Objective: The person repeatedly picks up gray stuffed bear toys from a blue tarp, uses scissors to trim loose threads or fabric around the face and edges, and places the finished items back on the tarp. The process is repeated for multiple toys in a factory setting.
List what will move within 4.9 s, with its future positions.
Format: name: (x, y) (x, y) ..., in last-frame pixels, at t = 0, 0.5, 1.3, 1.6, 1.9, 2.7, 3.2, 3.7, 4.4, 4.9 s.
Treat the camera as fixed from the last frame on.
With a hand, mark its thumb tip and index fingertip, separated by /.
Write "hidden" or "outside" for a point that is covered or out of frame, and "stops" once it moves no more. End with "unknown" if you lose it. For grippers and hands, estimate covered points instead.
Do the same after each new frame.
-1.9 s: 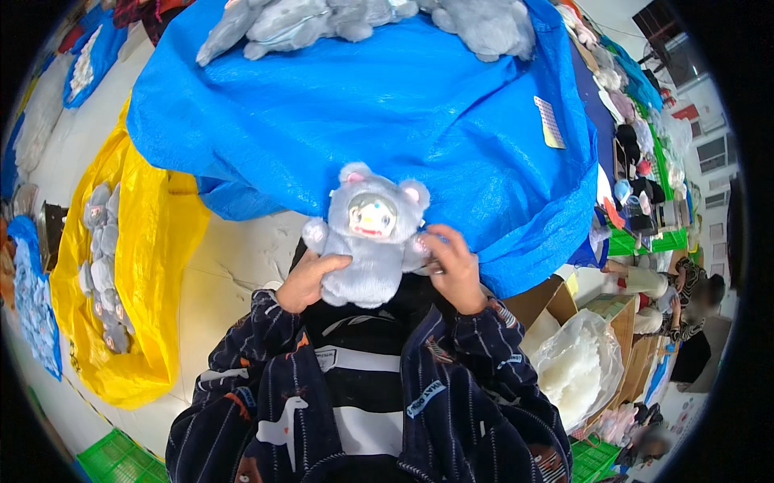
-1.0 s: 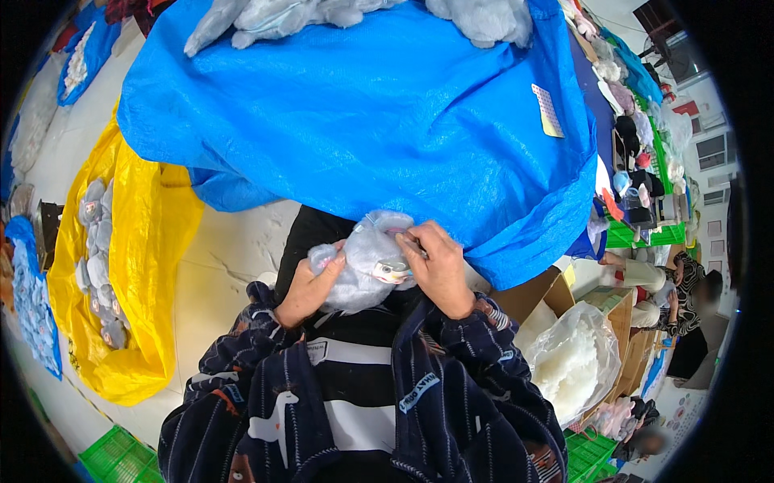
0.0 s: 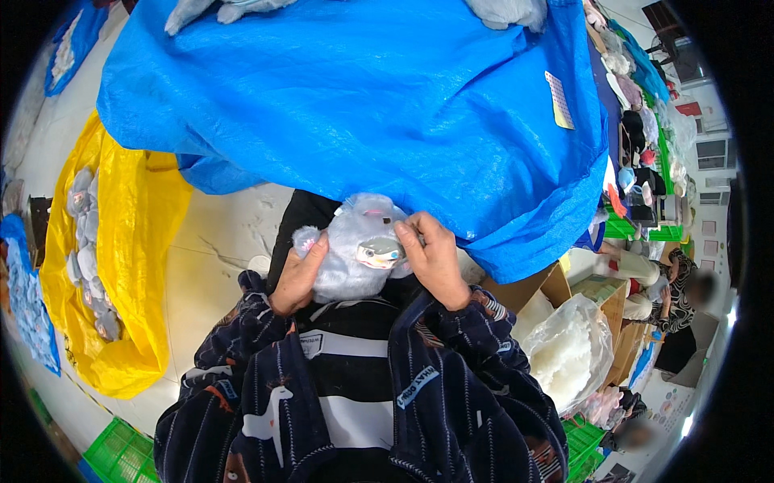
gray plush bear toy: (357, 249) (353, 245) (364, 260) (359, 260) (357, 244) (328, 252) (363, 248) (363, 250) (361, 289) (371, 251)
small thread snips: (418, 237) hidden hidden (355, 257) hidden hidden (435, 247) (366, 288) (390, 274) (386, 280)
left hand: (323, 238)/(338, 236) (318, 236)/(335, 233) (354, 256)/(357, 253) (354, 258)/(356, 254) (333, 243)/(342, 243) (289, 265)/(294, 233) (341, 272)/(338, 241) (345, 288)/(341, 253) (342, 299)/(342, 278) (354, 275)/(352, 252)
right hand: (397, 230)/(405, 231) (401, 232)/(406, 224) (384, 229)/(391, 208) (358, 255)/(352, 240) (355, 263)/(365, 267) (405, 233)/(403, 217) (408, 239)/(407, 215) (372, 286)/(365, 271) (382, 278)/(384, 267) (376, 294)/(361, 259)

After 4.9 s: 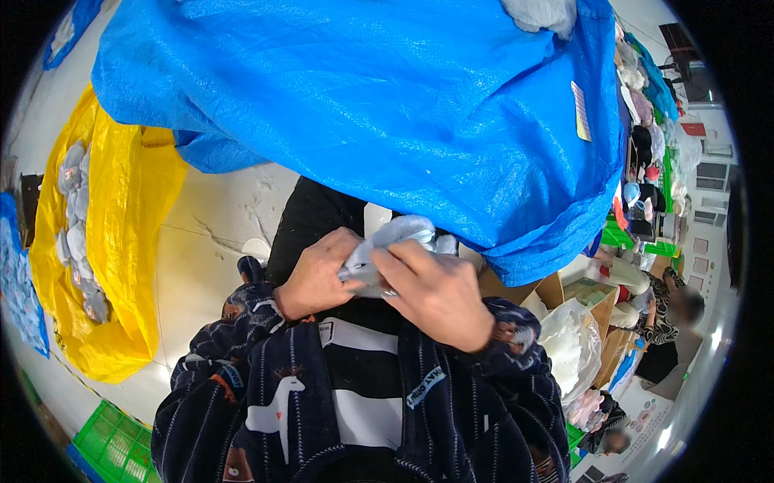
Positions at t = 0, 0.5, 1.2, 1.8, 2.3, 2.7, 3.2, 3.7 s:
gray plush bear toy: (385, 249) (390, 250) (387, 266) (339, 228) (349, 237) (345, 239) (328, 231) (340, 230)
small thread snips: (398, 279) (395, 287) (445, 231) (465, 234) (483, 208) (405, 247) (459, 250) (409, 238)
left hand: (363, 271)/(363, 247) (365, 275)/(362, 252) (358, 287)/(357, 272) (297, 239)/(297, 198) (302, 220)/(306, 202) (301, 218)/(305, 201) (282, 220)/(284, 197) (308, 220)/(298, 196)
right hand: (390, 295)/(379, 259) (397, 293)/(400, 272) (422, 233)/(427, 233) (440, 226)/(444, 207) (463, 201)/(448, 215) (416, 239)/(414, 226) (434, 256)/(436, 228) (389, 231)/(395, 238)

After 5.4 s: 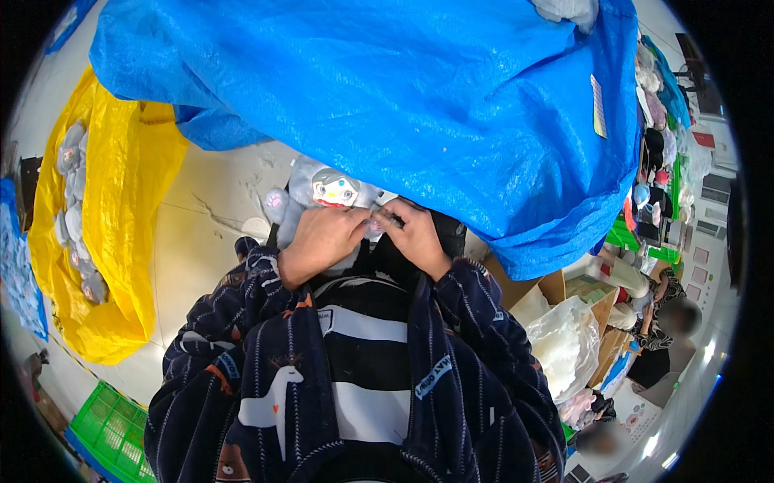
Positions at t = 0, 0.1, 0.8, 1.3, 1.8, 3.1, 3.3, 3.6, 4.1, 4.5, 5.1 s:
gray plush bear toy: (323, 203) (318, 202) (295, 213) (329, 209) (326, 206) hidden hidden hidden hidden hidden hidden
small thread snips: (392, 219) (407, 216) (424, 216) (390, 217) (417, 223) (519, 25) outside outside outside outside hidden
large yellow woven bag: (104, 217) (104, 217) (104, 217) (104, 217) (104, 217) (104, 217) (104, 217) (104, 217) (122, 202) (113, 220) (113, 220)
large blue tarp bag: (393, 82) (393, 82) (393, 82) (393, 82) (393, 82) (393, 82) (393, 82) (393, 82) (393, 82) (393, 82) (393, 5)
left hand: (365, 225)/(360, 221) (359, 225)/(357, 224) (375, 270)/(381, 255) (349, 272)/(365, 241) (325, 268)/(345, 223) (99, 238)/(68, 222) (256, 155)/(247, 122) (88, 177)/(63, 182) (225, 236)/(217, 241) (157, 161)/(128, 147) outside
right hand: (379, 220)/(386, 215) (395, 214)/(394, 214) (407, 218)/(412, 217) (381, 230)/(372, 220) (401, 230)/(407, 215) (479, 17)/outside outside outside outside (439, 7)/outside unknown

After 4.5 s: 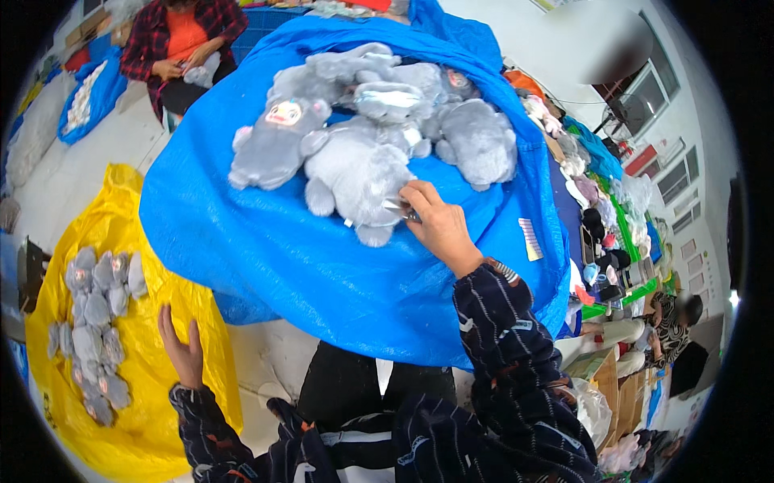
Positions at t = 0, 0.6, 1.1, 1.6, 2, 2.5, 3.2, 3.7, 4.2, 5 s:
gray plush bear toy: (359, 179) (380, 197) (377, 193) (383, 196) (383, 191) (377, 182) (419, 292) (407, 356) (404, 372) (405, 372)
small thread snips: (404, 210) (485, 72) (493, 16) outside (530, 103) (424, 225) (470, 338) (505, 338) (452, 351) hidden
large blue tarp bag: (357, 248) (371, 193) (374, 174) (375, 171) (344, 220) (382, 262) stops
left hand: (194, 326)/(167, 307) (374, 206)/(351, 154) (373, 202)/(351, 151) (378, 201)/(355, 151) (374, 193)/(353, 148) (379, 192)/(361, 163) (391, 350)/(398, 320) (381, 370)/(379, 345) (384, 369)/(383, 357) (383, 352)/(387, 352)
right hand: (405, 221)/(400, 194) (483, 81)/(489, 67) (494, 18)/(496, 15) outside (521, 114)/(532, 100) (410, 233)/(413, 249) (447, 341)/(449, 346) (474, 349)/(478, 324) (434, 355)/(432, 354) (415, 387)/(417, 368)

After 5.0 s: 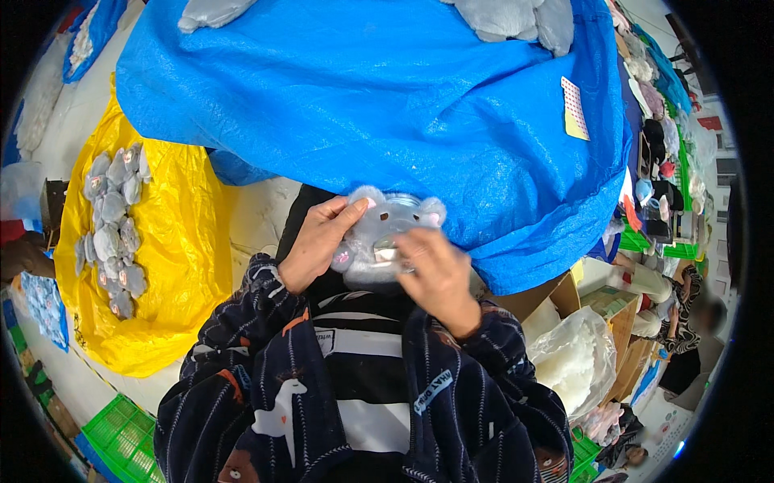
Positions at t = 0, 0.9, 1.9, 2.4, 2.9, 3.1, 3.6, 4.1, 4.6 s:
gray plush bear toy: (387, 237) (390, 241) (375, 228) (367, 231) (353, 222) (360, 218) (355, 216) (353, 222) (358, 225)
small thread snips: hidden (460, 265) (457, 242) (438, 245) (459, 249) (430, 230) (471, 221) (509, 215) (490, 210)
left hand: (364, 206)/(374, 208) (355, 266)/(357, 247) (338, 237)/(352, 224) (343, 248)/(345, 228) (327, 237)/(328, 219) (337, 235)/(338, 217) (353, 259)/(353, 225) (351, 263)/(351, 231) (346, 263)/(346, 232)
right hand: (400, 261)/(401, 233) (437, 263)/(445, 249) (441, 240)/(441, 235) (426, 239)/(429, 236) (439, 242)/(438, 242) (416, 231)/(412, 247) (445, 219)/(445, 211) (483, 214)/(473, 233) (464, 209)/(459, 222)

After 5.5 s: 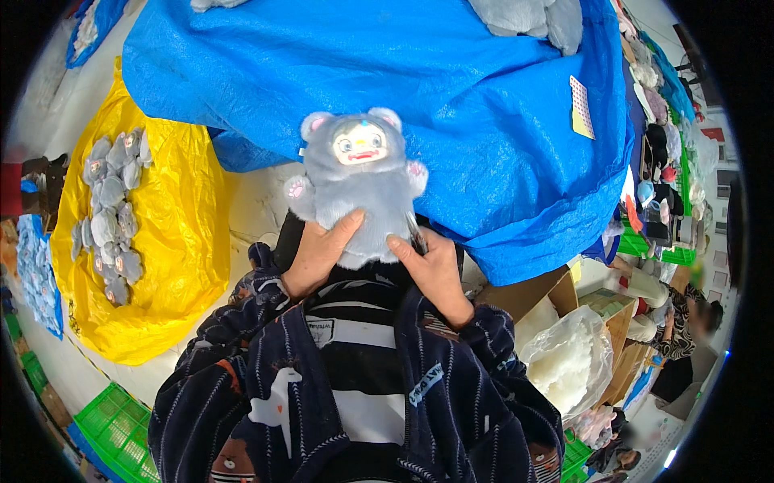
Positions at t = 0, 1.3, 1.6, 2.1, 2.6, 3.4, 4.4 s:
gray plush bear toy: (358, 185) (363, 197) (373, 212) (367, 215) (374, 221) (361, 240) (383, 223)
small thread snips: (416, 234) (465, 212) (410, 233) (389, 227) (446, 214) (440, 245) (455, 212)
left hand: (358, 213)/(358, 193) (339, 220)/(334, 194) (341, 239)/(339, 218) (347, 249)/(345, 225) (339, 252)/(338, 230) (352, 271)/(345, 206) (366, 240)/(367, 204)
right hand: (394, 243)/(399, 242) (438, 211)/(443, 195) (399, 237)/(401, 213) (384, 225)/(375, 199) (431, 217)/(427, 217) (410, 247)/(417, 246) (422, 227)/(431, 222)

